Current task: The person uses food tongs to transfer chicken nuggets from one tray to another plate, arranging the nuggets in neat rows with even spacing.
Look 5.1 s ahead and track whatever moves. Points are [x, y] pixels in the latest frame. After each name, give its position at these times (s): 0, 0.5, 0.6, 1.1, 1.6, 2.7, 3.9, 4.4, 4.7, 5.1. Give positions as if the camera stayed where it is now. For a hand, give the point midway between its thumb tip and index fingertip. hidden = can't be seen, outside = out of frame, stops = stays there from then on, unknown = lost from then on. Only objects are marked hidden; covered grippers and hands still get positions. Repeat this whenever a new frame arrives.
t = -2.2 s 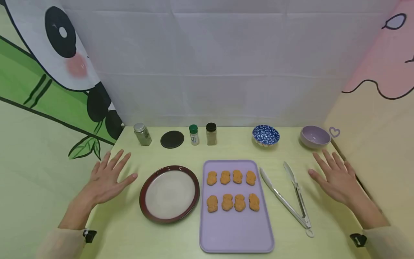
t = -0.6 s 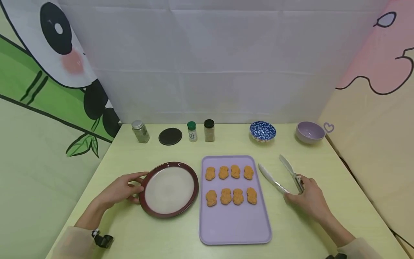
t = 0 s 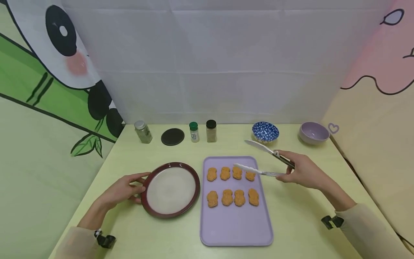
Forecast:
metal food tongs: [272, 163] [239, 170] [238, 170] [233, 167] [193, 169] [209, 162] [231, 162] [191, 169] [187, 171] [200, 166]
chicken nugget: [212, 174] [212, 174] [212, 174] [210, 171] [170, 173] [157, 177] stops
chicken nugget: [225, 173] [225, 173] [225, 173] [225, 173] [225, 173] [225, 173] [208, 166] [170, 174] [168, 175] [167, 176]
right hand: [269, 165] [238, 168] [236, 168] [234, 166] [193, 167] [207, 161] [232, 161] [191, 166] [188, 168] [199, 163]

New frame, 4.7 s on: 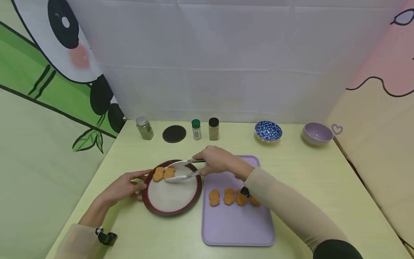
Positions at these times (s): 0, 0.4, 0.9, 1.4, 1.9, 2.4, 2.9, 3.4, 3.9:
metal food tongs: [190, 169] [202, 164] [261, 163] [264, 164] [233, 160] [202, 168] [206, 165] [268, 164] [277, 169]
chicken nugget: [239, 174] [239, 174] [239, 174] [240, 170] [205, 164] [180, 173] stops
right hand: [190, 166] [202, 162] [260, 162] [265, 162] [234, 159] [202, 165] [208, 163] [268, 162] [278, 167]

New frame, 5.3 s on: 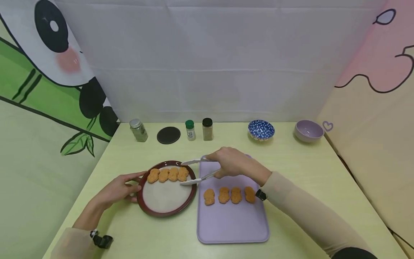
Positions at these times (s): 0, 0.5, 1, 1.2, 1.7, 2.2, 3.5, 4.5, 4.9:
metal food tongs: [204, 169] [234, 183] [233, 187] [231, 186] [183, 183] [173, 186] [249, 188] [186, 184] [182, 187]
chicken nugget: [209, 197] [209, 197] [208, 196] [205, 194] [156, 189] [148, 192] stops
chicken nugget: [224, 195] [224, 195] [224, 195] [224, 195] [224, 195] [224, 195] [224, 194] [162, 191] [159, 192]
right hand: [204, 167] [234, 179] [234, 184] [232, 182] [184, 181] [173, 185] [249, 186] [186, 183] [183, 185]

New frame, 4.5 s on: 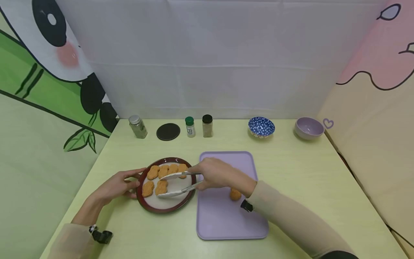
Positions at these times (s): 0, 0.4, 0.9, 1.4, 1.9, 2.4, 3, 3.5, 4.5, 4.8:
metal food tongs: [186, 181] [181, 184] [230, 176] [260, 186] [230, 177] [193, 183] [202, 178] [275, 184] [217, 179] [202, 182]
chicken nugget: [235, 194] [235, 194] [235, 194] [235, 191] [204, 181] [171, 188] stops
chicken nugget: [249, 193] [249, 193] [249, 193] [249, 193] [249, 193] [249, 193] [249, 193] [249, 193] [190, 183] [180, 187]
right hand: [186, 181] [183, 182] [230, 176] [261, 183] [231, 176] [193, 181] [206, 176] [276, 181] [218, 176] [203, 179]

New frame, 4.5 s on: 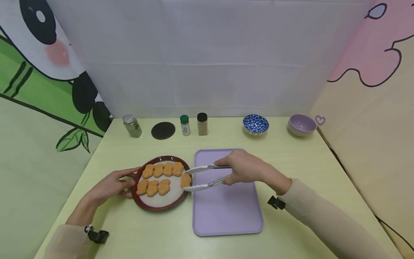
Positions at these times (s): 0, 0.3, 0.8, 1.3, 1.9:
metal food tongs: [212, 176] [197, 179] [199, 178] [263, 155] [278, 164]
chicken nugget: [186, 181] [176, 185] stops
right hand: [214, 173] [199, 176] [201, 175] [259, 157] [278, 166]

